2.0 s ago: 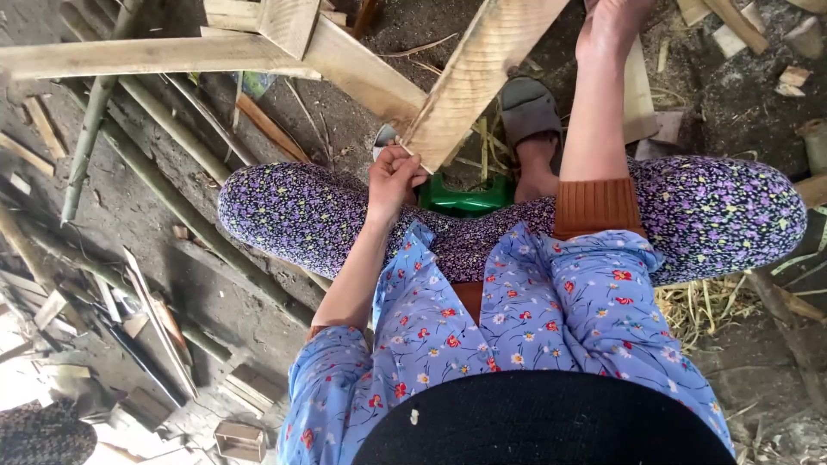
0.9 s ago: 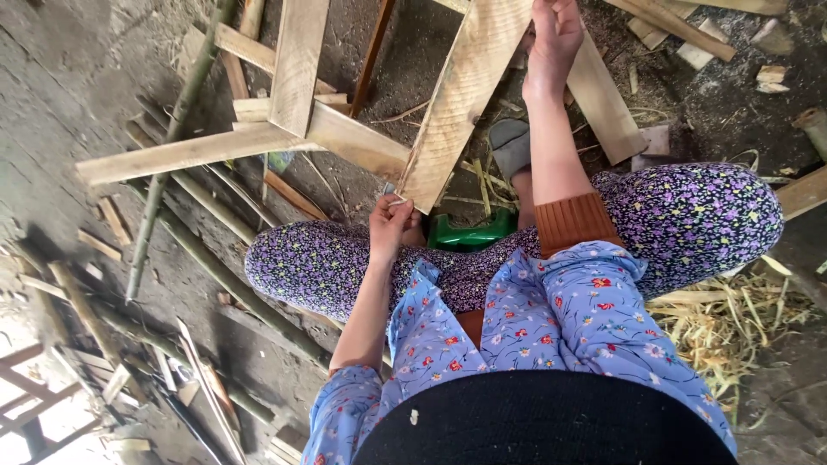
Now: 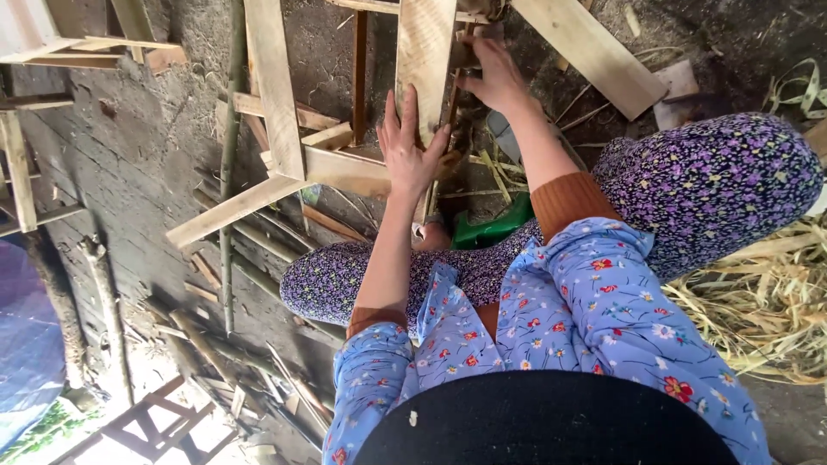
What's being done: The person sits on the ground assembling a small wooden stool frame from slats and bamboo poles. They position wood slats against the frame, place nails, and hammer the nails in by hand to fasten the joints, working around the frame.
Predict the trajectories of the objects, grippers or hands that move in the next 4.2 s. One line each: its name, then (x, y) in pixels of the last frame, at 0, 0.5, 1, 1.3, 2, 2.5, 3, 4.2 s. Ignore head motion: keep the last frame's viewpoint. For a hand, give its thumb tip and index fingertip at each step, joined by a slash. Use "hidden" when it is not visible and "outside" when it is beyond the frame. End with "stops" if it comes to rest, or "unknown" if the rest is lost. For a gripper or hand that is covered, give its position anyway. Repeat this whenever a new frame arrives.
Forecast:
right hand: (457, 84)/(461, 36) (475, 76)/(466, 34) (464, 80)/(471, 45) (467, 80)/(467, 49) (458, 4)/outside outside (445, 0)/outside (448, 5)/outside

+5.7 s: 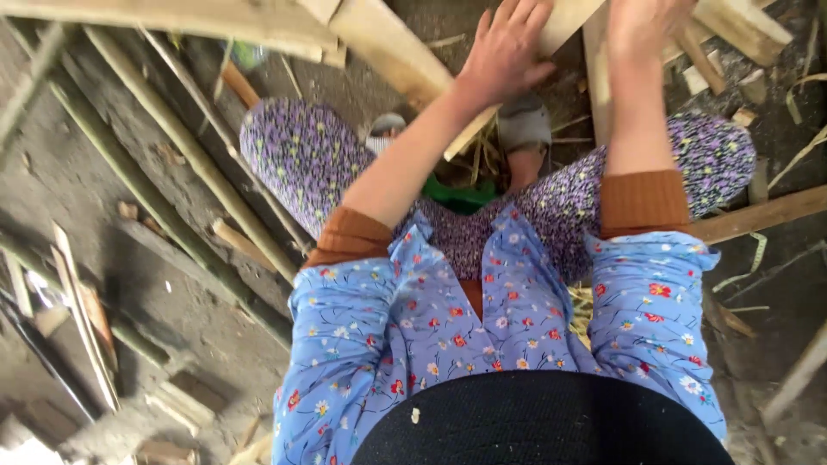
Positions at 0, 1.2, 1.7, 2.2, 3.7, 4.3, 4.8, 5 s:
pale wide wooden slat: (540, 39) (560, 3) (576, 4) (575, 3) outside outside (593, 9) (590, 27)
left hand: (544, 62)/outside (567, 46)/outside (572, 60)/outside (572, 56)/outside (632, 32)/outside (569, 49)/outside (605, 27)/outside (595, 38)/outside

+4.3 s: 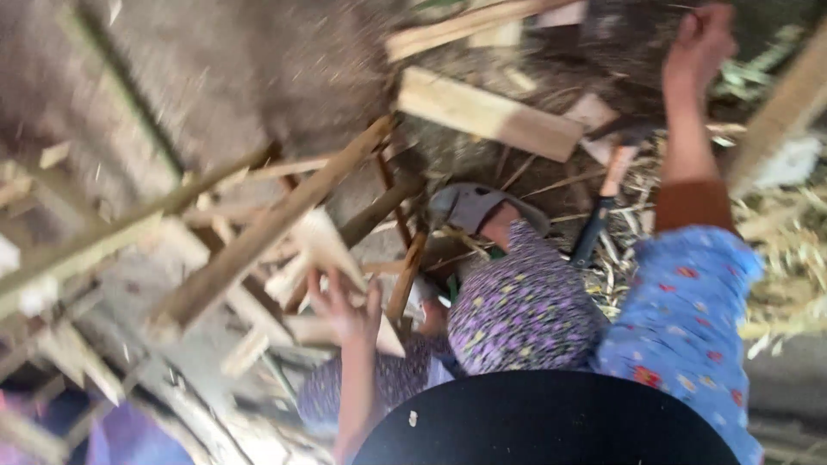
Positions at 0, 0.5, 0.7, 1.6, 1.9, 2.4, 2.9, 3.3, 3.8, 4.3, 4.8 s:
pale wide wooden slat: (342, 274) (347, 284) (353, 296) (349, 302) (350, 300) (353, 292) (352, 294) (355, 302) (358, 300) (361, 302) (353, 298)
left hand: (375, 280)/(333, 266) (367, 272)/(335, 265) (368, 283)/(334, 274) (358, 285)/(327, 272) (367, 284)/(331, 271) (369, 276)/(337, 264) (368, 273)/(335, 264) (353, 272)/(337, 269) (356, 265)/(333, 253) (365, 268)/(336, 255) (362, 267)/(334, 256)
right hand: (693, 21)/(698, 10) (478, 114)/(474, 103) (320, 254)/(311, 272) (407, 256)/(382, 219) (395, 239)/(376, 218) (407, 223)/(379, 200) (409, 226)/(381, 203) (409, 221)/(393, 210) (340, 230)/(335, 227) stops

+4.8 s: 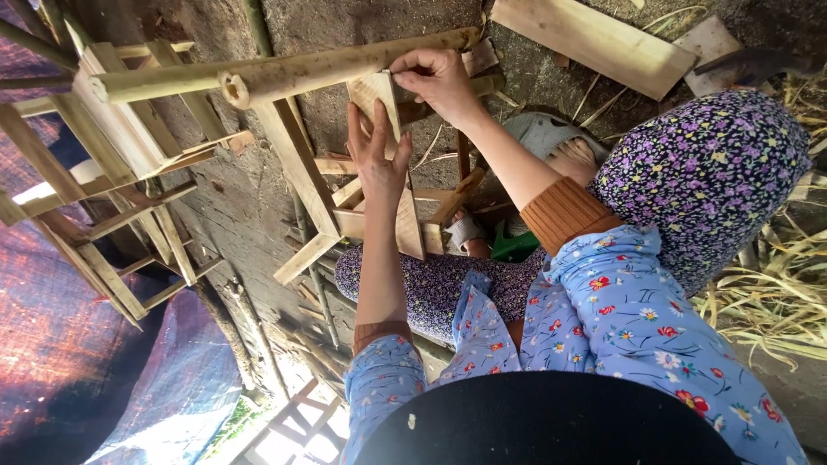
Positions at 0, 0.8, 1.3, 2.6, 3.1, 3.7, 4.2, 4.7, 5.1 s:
pale wide wooden slat: (393, 161) (386, 158) (386, 156) (423, 186) (414, 182) (412, 158) (410, 144) (402, 133) (388, 143)
small metal nail: (386, 71) (400, 64) (406, 72) hidden hidden hidden hidden hidden (360, 80)
right hand: (396, 75)/(392, 72) (406, 76)/(401, 61) (407, 85)/(401, 66) (432, 211)/(428, 204) (424, 208)/(420, 202) (426, 205)/(423, 200) (423, 211)/(422, 203) (408, 157)/(392, 146) (368, 77)/(359, 73)

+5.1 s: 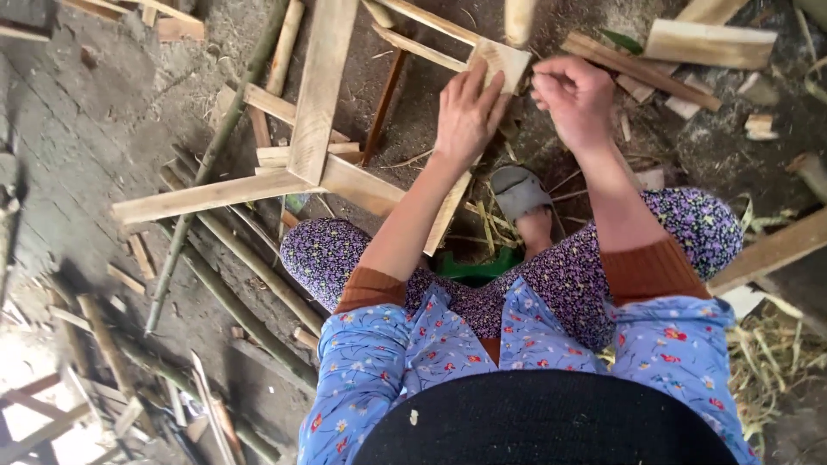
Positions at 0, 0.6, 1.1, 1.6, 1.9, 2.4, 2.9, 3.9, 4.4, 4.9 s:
pale wide wooden slat: (473, 139) (479, 142) (481, 150) (484, 150) (489, 149) (485, 151) (503, 147) (490, 156) stops
small metal nail: (530, 75) (532, 50) (527, 44) (521, 51) (522, 53) (533, 51) (551, 50) hidden hidden hidden
left hand: (506, 94)/(499, 74) (512, 76)/(508, 72) (511, 74)/(516, 54) (518, 71)/(522, 54) (522, 68)/(525, 54) (525, 62)/(525, 58) (539, 55)/(536, 57) (513, 61)/(509, 70) (508, 59)/(506, 66) (514, 65)/(519, 65)
right hand: (538, 76)/(535, 69) (536, 54)/(534, 45) (537, 44)/(534, 41) (529, 48)/(527, 47) (530, 50)/(527, 47) (542, 52)/(537, 46) (558, 59)/(558, 52) (563, 43)/(562, 39) (541, 44)/(543, 41) (528, 55)/(530, 54)

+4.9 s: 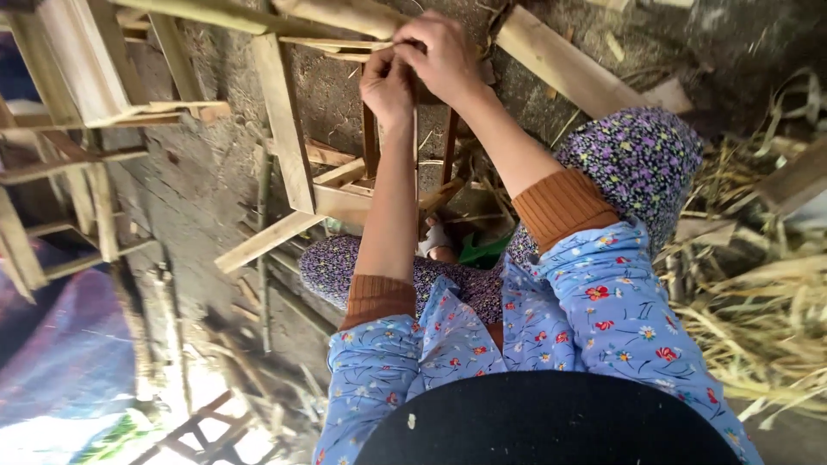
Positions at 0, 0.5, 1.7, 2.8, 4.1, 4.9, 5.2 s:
pale wide wooden slat: (411, 145) (391, 151) (401, 157) (392, 151) (391, 133) (429, 124) (441, 118)
left hand: (403, 52)/(404, 51) (411, 55)/(411, 50) (415, 50)/(409, 42) (405, 41)/(408, 38) (415, 30)/(413, 27) (420, 11)/(423, 9) (424, 16)/(426, 12)
right hand: (399, 41)/(397, 40) (405, 46)/(403, 41) (383, 48)/(394, 50) (403, 33)/(394, 22) (437, 91)/(438, 69) (436, 76)/(445, 47) (440, 86)/(441, 52)

